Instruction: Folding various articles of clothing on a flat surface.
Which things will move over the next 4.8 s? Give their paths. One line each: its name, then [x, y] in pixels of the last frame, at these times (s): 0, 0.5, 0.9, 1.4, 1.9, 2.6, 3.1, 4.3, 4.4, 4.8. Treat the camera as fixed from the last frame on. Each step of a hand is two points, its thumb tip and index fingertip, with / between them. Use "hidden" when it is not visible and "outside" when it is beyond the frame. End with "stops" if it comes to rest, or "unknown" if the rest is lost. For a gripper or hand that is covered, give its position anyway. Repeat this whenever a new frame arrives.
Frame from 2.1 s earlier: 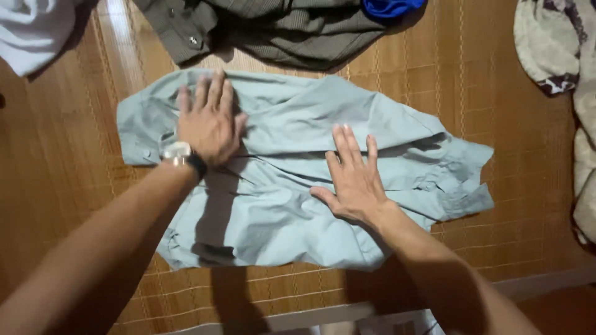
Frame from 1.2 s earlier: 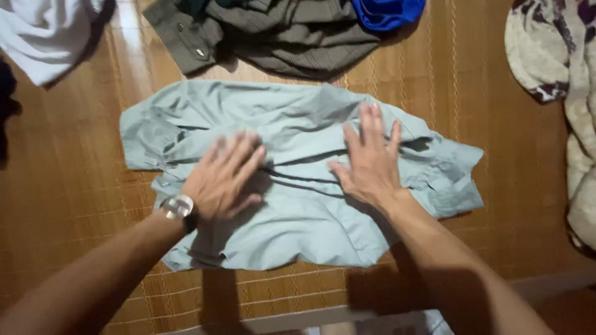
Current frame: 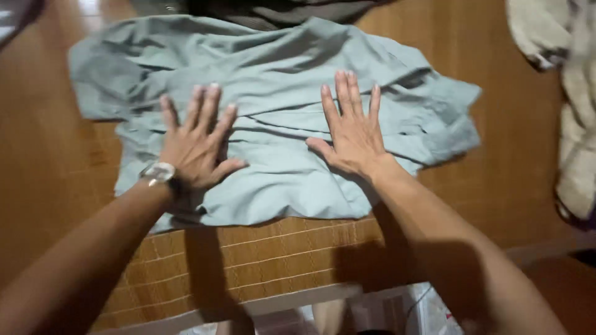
pale gray-green button shirt: [270, 126] [270, 134] [278, 129] [283, 130] [273, 118] [264, 81] [248, 66] [253, 66] [255, 56] [271, 116]
left hand: [248, 169]/[238, 112] [215, 204]/[216, 146] [209, 233]/[215, 173] [179, 217]/[191, 187] [147, 164]/[159, 152] [113, 75]/[118, 62] [96, 14]/outside [217, 72]/[206, 17] [214, 76]/[193, 18] [239, 159]/[212, 103]
right hand: [316, 151]/[333, 96] [387, 158]/[418, 111] [354, 204]/[367, 150] [354, 211]/[330, 183] [347, 139]/[358, 143] [334, 59]/[346, 48] [334, 39]/[361, 15] [292, 91]/[319, 33] [304, 78]/[329, 18] [309, 136]/[331, 79]

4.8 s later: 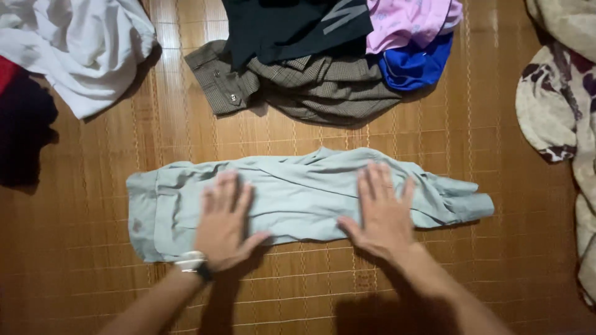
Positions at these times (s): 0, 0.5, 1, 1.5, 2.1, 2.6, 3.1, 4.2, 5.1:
pale gray-green button shirt: [303, 198] [302, 203] [301, 194] [281, 207] [296, 204] [291, 198] [294, 205] [265, 201] [260, 210]
left hand: [269, 235]/[252, 184] [204, 200]/[176, 160] [238, 229]/[221, 184] [210, 240]/[192, 208] [210, 246]/[200, 204] [228, 210]/[210, 166] [227, 215]/[204, 174] [265, 143]/[293, 158] [315, 208]/[311, 175]
right hand: [335, 218]/[359, 170] [366, 183]/[390, 144] [378, 206]/[400, 166] [387, 203]/[402, 186] [415, 161]/[428, 164] [397, 178]/[431, 143] [371, 209]/[395, 170] [308, 224]/[312, 190] [325, 196]/[348, 164]

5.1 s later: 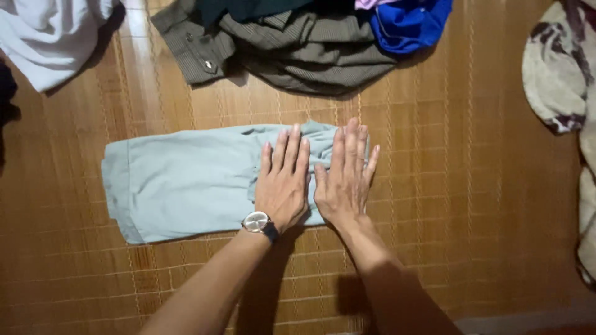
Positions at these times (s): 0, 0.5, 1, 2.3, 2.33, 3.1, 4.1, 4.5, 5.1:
pale gray-green button shirt: [247, 180] [242, 182] [235, 175] [278, 178] [278, 177] [291, 179] [295, 176] [303, 171] [317, 132]
left hand: [305, 177]/[300, 142] [289, 194]/[262, 155] [138, 181]/[81, 171] [233, 178]/[243, 149] [232, 187]/[249, 154] [234, 201]/[251, 159] [244, 187]/[279, 179] [253, 186]/[275, 176] [280, 124]/[278, 136]
right hand: [316, 165]/[340, 130] [306, 164]/[329, 125] [234, 190]/[256, 153] [262, 196]/[282, 173] [264, 194]/[283, 171] [263, 235]/[281, 180] [325, 229]/[299, 195] [327, 215]/[319, 189] [358, 159]/[355, 156]

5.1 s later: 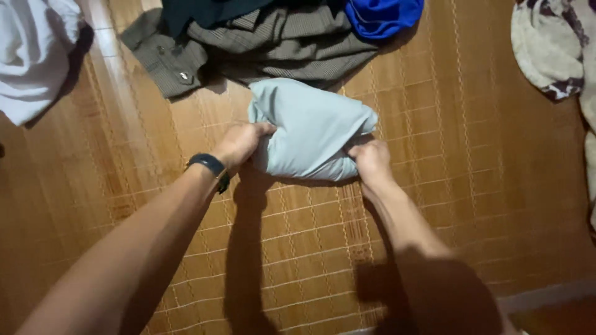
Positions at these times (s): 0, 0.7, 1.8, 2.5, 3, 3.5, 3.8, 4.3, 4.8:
pale gray-green button shirt: [310, 130] [306, 149] [300, 168] [294, 163] [297, 155] [301, 163] [297, 155] [299, 148] [295, 151]
left hand: [272, 126]/[273, 139] [273, 135]/[252, 125] [289, 166]/[255, 142] [257, 144]/[258, 151] [250, 111]/[248, 134] [260, 145]/[230, 144] [263, 152]/[243, 160] [253, 132]/[246, 145] [250, 134]/[244, 146]
right hand: [354, 152]/[351, 150] [355, 152]/[358, 149] [309, 145]/[322, 116] [310, 150]/[334, 140] [327, 109]/[333, 123] [355, 115]/[353, 143] [334, 165]/[344, 170] [344, 169]/[349, 177] [339, 180]/[337, 180]

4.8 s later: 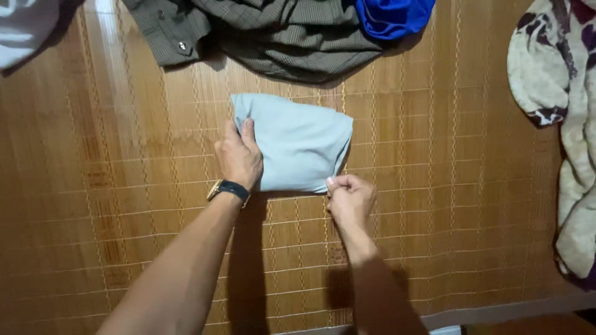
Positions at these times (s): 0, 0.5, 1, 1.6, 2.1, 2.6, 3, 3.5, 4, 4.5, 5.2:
pale gray-green button shirt: [294, 144] [297, 144] [291, 138] [299, 140] [297, 152] [266, 148] [265, 153] [269, 151] stops
left hand: [250, 120]/[242, 132] [252, 121]/[244, 133] [255, 122]/[228, 101] [296, 138]/[263, 98] [293, 141]/[264, 105] [293, 151]/[272, 116] stops
right hand: [335, 181]/[334, 180] [347, 152]/[350, 157] [302, 135]/[350, 101] [303, 135]/[312, 97] [303, 130]/[311, 94] [303, 132]/[317, 91] [306, 130]/[328, 97] stops

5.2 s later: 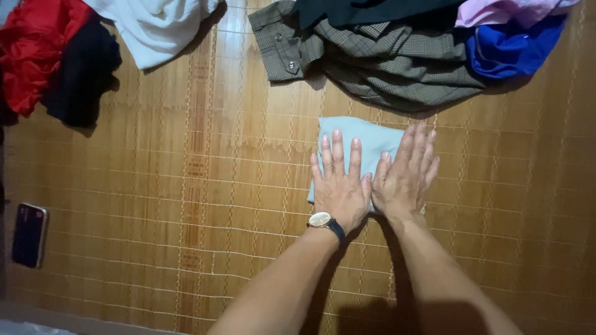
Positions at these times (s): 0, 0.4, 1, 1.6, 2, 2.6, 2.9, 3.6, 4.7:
pale gray-green button shirt: [367, 166] [363, 165] [366, 164] [375, 169] [430, 198] outside outside outside outside
black garment with gray logo: [377, 11] [377, 11] [377, 11] [377, 11] [377, 11] [377, 11] [377, 11] [377, 11] [263, 124]
left hand: [367, 176]/[354, 138] [368, 178]/[353, 139] [368, 177]/[355, 138] [356, 143]/[322, 139] [393, 151]/[392, 164] outside outside [342, 137]/[315, 116] [205, 224]/[232, 192]
right hand: [384, 156]/[414, 125] [383, 156]/[411, 127] [385, 154]/[414, 126] [394, 173]/[427, 172] [457, 198]/[461, 189] outside outside [384, 124]/[397, 99] outside

